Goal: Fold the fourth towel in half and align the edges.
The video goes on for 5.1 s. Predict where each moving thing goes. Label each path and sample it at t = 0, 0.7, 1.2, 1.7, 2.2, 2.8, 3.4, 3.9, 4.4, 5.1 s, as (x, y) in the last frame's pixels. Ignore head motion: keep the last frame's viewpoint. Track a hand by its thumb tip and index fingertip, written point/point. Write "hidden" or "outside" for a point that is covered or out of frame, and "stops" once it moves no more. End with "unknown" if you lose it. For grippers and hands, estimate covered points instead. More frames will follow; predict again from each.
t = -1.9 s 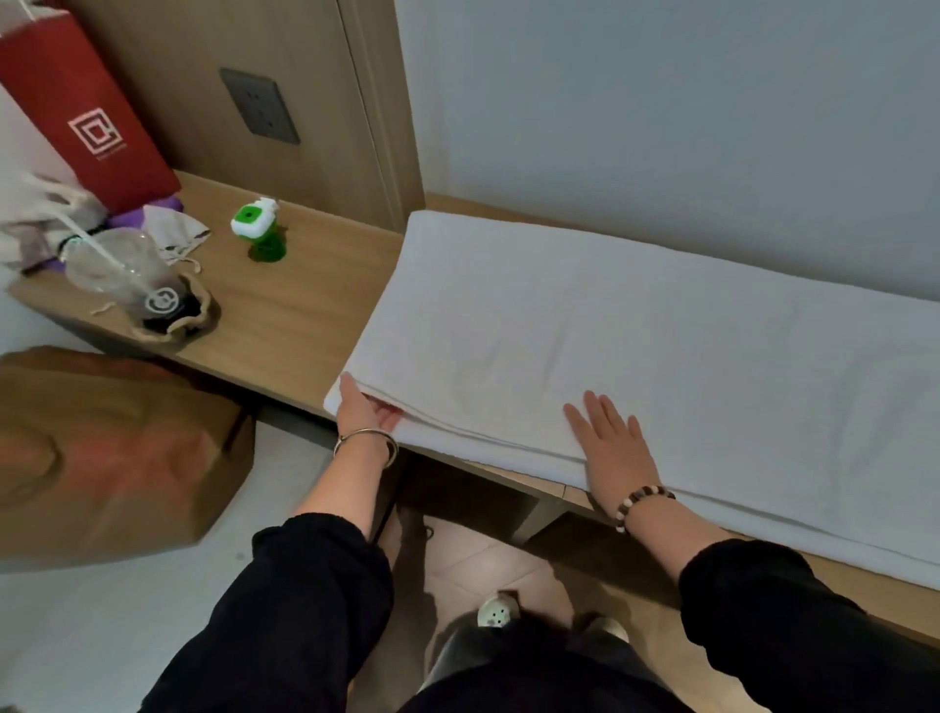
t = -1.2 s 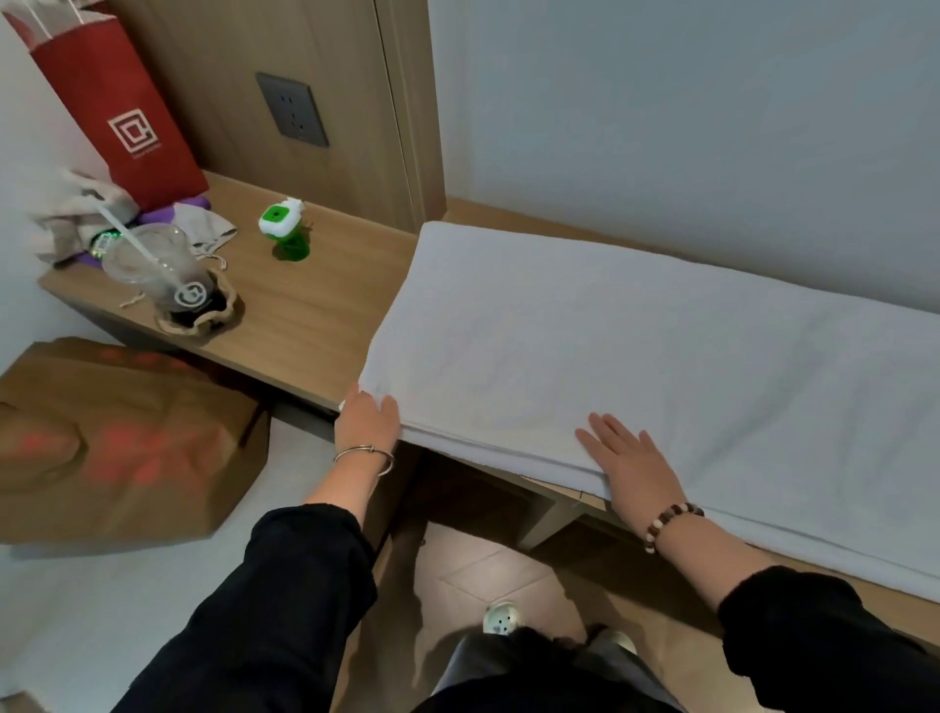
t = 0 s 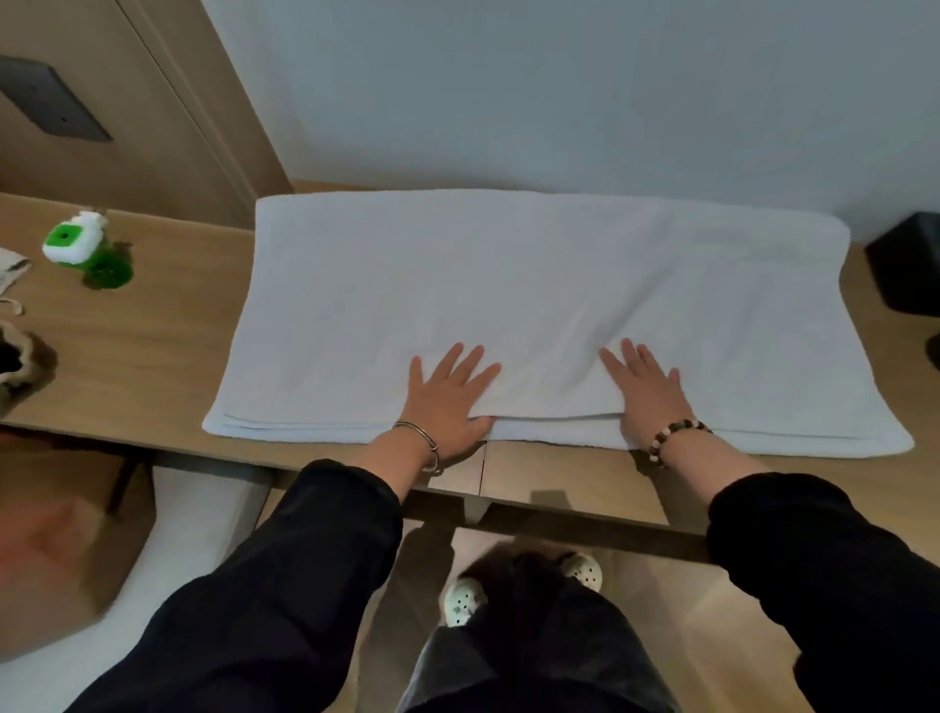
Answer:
white towel: (546, 312) (543, 317) (532, 327) (535, 320) (572, 313) (568, 318) (547, 314) (556, 323) stops
left hand: (489, 413)/(496, 360) (450, 425)/(499, 382) (609, 443)/(670, 387) (645, 432)/(688, 386) (730, 442)/(784, 401) (710, 450)/(729, 394) (729, 456)/(698, 385) (651, 339)/(640, 300) (656, 347)/(637, 302) (656, 347)/(637, 303)
right hand: (646, 408)/(609, 343) (668, 429)/(612, 375) (813, 436)/(781, 380) (843, 427)/(864, 395) (913, 442)/(912, 417) (881, 421)/(891, 442) (748, 396)/(744, 346) (809, 389)/(806, 380) (724, 294)/(721, 261) (758, 266)/(788, 246)

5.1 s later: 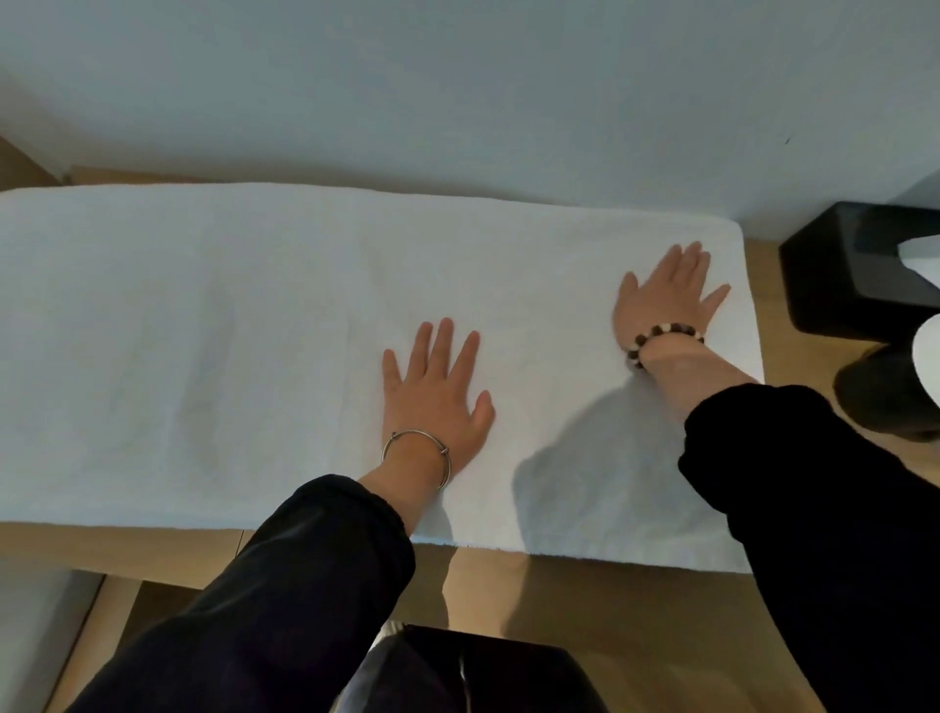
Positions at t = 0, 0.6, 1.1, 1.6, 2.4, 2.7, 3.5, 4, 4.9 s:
white towel: (345, 356) (345, 356) (345, 356) (345, 356) (275, 364) (255, 368) (233, 360) (262, 366) (296, 366)
left hand: (481, 387)/(469, 327) (468, 383)/(465, 334) (218, 413)/(213, 355) (56, 415)/(32, 363) outside outside outside outside (164, 491)/(138, 503)
right hand: (632, 273)/(675, 246) (547, 346)/(561, 300) (322, 381)/(353, 333) (243, 386)/(284, 340) (115, 423)/(129, 364) (115, 424)/(131, 366) (152, 482)/(115, 482) (186, 540)/(120, 505) (263, 492)/(277, 499)

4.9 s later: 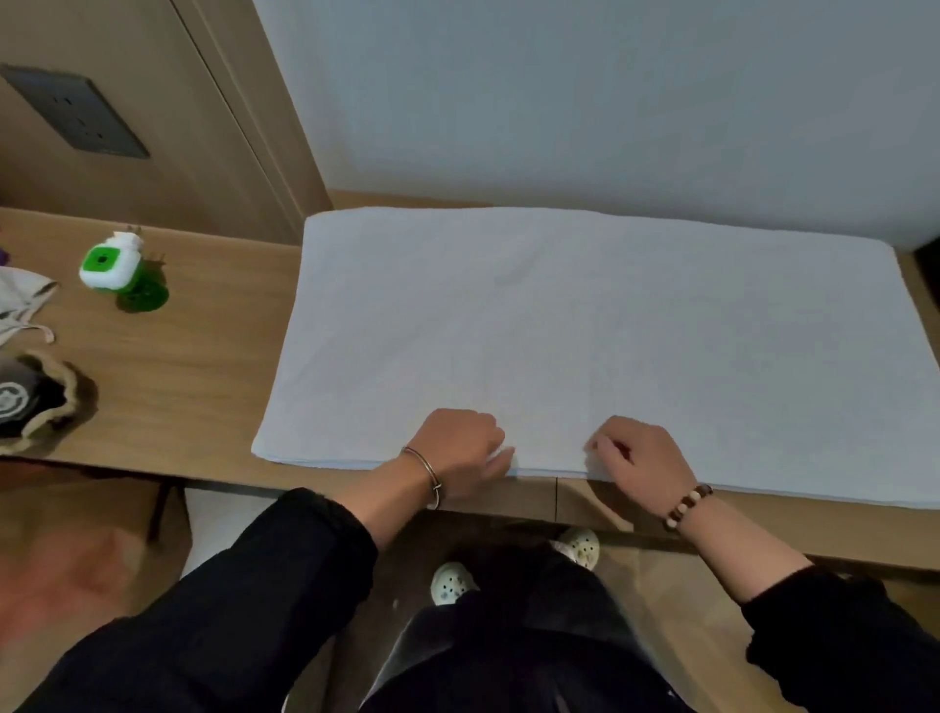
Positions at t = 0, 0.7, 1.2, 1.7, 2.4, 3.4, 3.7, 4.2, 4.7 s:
left hand: (505, 440)/(481, 450) (524, 380)/(508, 329) (570, 301)/(572, 263) (577, 298)/(569, 258) (563, 288)/(566, 264) (456, 266)/(455, 230) (484, 292)/(482, 254) (366, 256)/(353, 223) (346, 235)/(336, 254)
right hand: (601, 434)/(590, 446) (586, 364)/(582, 325) (618, 305)/(628, 269) (761, 266)/(783, 244) (624, 282)/(636, 246) (509, 267)/(510, 226) (520, 270)/(523, 231) (484, 265)/(488, 228) (483, 265)/(492, 229)

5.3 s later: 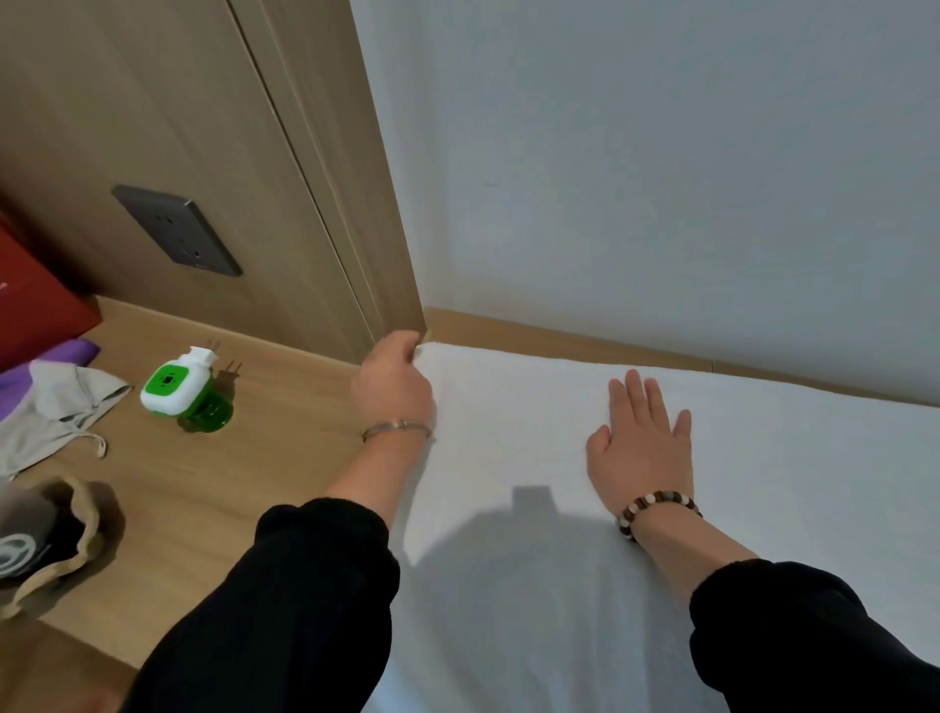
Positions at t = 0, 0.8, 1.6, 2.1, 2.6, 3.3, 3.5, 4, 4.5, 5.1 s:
white towel: (764, 537) (765, 556) (765, 556) (745, 567) (772, 572) (772, 568) (849, 570) (820, 549) (815, 551) (809, 569)
left hand: (399, 360)/(418, 339) (532, 416)/(534, 370) (419, 578)/(410, 511) (387, 584)/(360, 564) (409, 557)/(365, 536) (777, 526)/(780, 507) outside outside/(939, 633) (852, 626)/(832, 612) (781, 632)/(747, 546)
right hand: (606, 425)/(619, 376) (628, 427)/(628, 379) (581, 509)/(599, 452) (598, 612)/(615, 538) (635, 628)/(648, 552) (855, 547)/(805, 545) outside outside (926, 588)/(906, 585) (925, 500)/(878, 504)

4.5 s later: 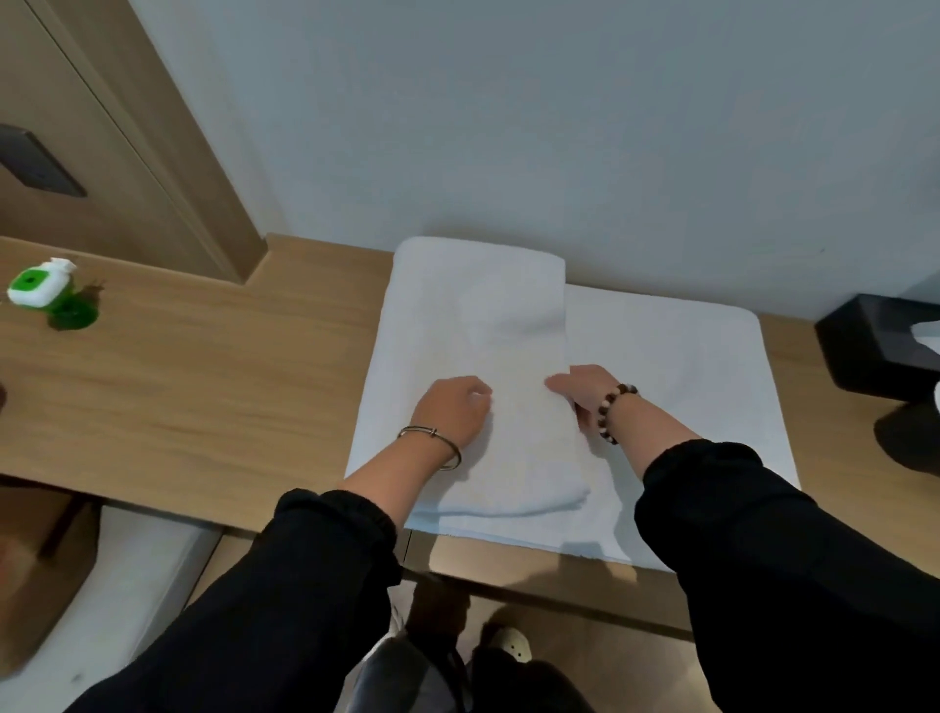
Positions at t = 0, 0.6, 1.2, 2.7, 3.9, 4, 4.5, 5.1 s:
white towel: (566, 404) (564, 418) (566, 429) (558, 425) (558, 423) (557, 426) (545, 461) (521, 449)
left hand: (480, 391)/(485, 392) (464, 412)/(455, 369) (466, 415)/(454, 368) (492, 296)/(485, 288) (543, 451)/(531, 375) (532, 458)/(535, 378) (488, 474)/(536, 414) (456, 389)/(508, 350)
right hand: (542, 377)/(551, 386) (552, 331)/(544, 342) (561, 280)/(564, 304) (545, 277)/(557, 281) (623, 380)/(613, 364) (619, 385)/(617, 376) (599, 401)/(605, 415) (564, 427)/(587, 389)

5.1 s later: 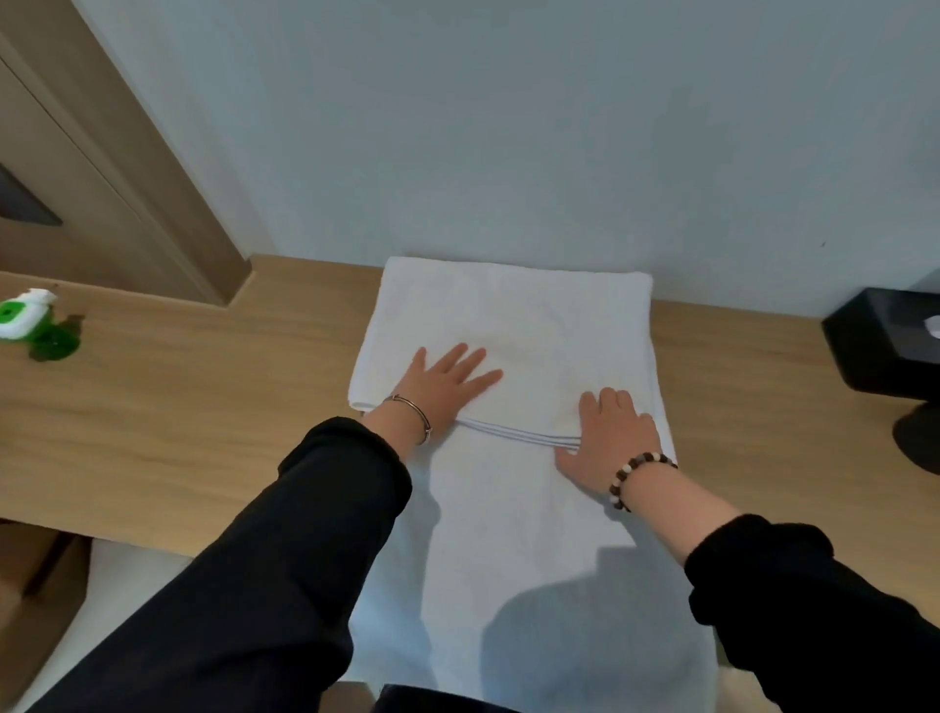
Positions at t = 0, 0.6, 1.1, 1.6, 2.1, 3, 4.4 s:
white towel: (521, 463) (524, 472) (498, 449) (504, 453) (496, 507) (495, 462) (493, 498)
left hand: (445, 405)/(497, 362) (423, 416)/(459, 369) (432, 420)/(442, 365) (394, 392)/(440, 342) (417, 527)/(432, 482) (434, 495)/(449, 449) (344, 532)/(395, 497)
right hand: (558, 441)/(582, 399) (646, 464)/(611, 403) (574, 422)/(571, 373) (583, 404)/(573, 379) (553, 550)/(540, 499) (547, 508)/(541, 454) (595, 573)/(544, 528)

